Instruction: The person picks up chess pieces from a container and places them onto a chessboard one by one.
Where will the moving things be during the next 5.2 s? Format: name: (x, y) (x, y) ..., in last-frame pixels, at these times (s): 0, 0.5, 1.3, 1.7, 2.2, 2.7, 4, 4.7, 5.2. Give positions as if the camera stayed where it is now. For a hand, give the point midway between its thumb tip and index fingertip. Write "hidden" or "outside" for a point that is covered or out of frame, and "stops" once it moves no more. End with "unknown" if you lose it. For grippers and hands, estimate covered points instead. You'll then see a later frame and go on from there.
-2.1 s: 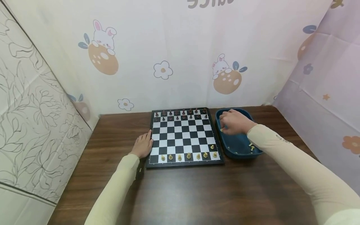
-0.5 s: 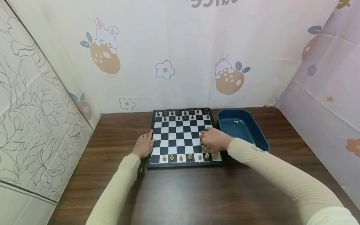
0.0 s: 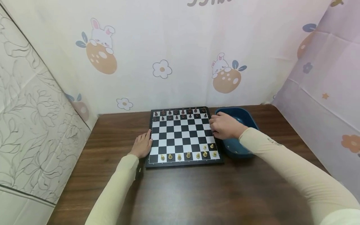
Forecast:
gold chess pawn: hidden hidden hidden hidden hidden hidden (222, 126) (198, 145) (196, 148)
right hand: (220, 134) (239, 120) (239, 119) (238, 121) (239, 120) (238, 121) (228, 127) (203, 145) (201, 148)

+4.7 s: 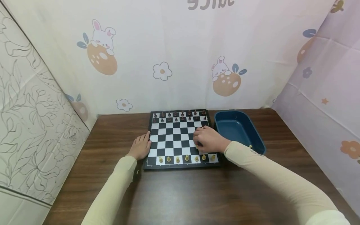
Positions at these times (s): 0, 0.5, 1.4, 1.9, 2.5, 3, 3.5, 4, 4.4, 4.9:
right hand: (202, 147) (200, 150) (224, 138) (235, 150) (237, 152) (239, 152) (239, 151) (238, 144) (238, 144) (241, 145)

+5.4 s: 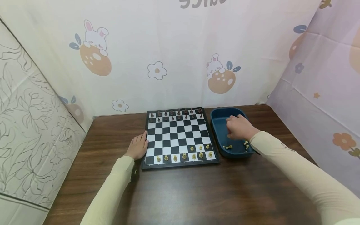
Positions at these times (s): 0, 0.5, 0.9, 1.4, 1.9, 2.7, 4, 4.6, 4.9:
gold chess pawn: (229, 134) (210, 134) (196, 139) (185, 145) (183, 148) stops
right hand: (235, 137) (217, 136) (204, 140) (192, 146) (187, 148) (210, 139) (235, 147) stops

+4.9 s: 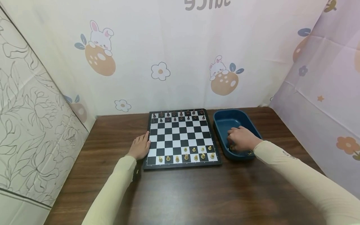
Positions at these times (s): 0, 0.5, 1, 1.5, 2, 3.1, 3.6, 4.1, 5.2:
gold chess rook: (231, 148) (230, 137) (214, 133) (197, 135) (180, 141) (152, 158) stops
right hand: (237, 148) (236, 138) (220, 134) (203, 136) (185, 142) (155, 158) (158, 157) (181, 138) (236, 142)

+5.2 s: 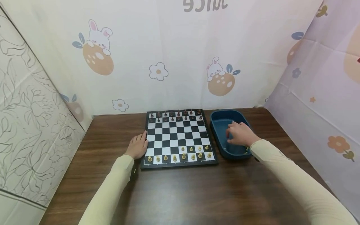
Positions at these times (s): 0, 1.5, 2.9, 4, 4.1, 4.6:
gold chess pawn: hidden (227, 148) (198, 132) (174, 149) stops
right hand: (233, 141) (234, 149) (203, 136) (180, 149) (181, 148) (206, 137)

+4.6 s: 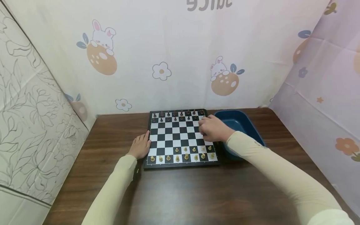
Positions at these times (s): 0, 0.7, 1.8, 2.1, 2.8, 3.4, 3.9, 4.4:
gold chess pawn: hidden hidden hidden hidden hidden (233, 135) (208, 133) (181, 139)
right hand: (209, 137) (247, 138) (251, 146) (251, 145) (250, 144) (239, 137) (214, 134) (187, 141)

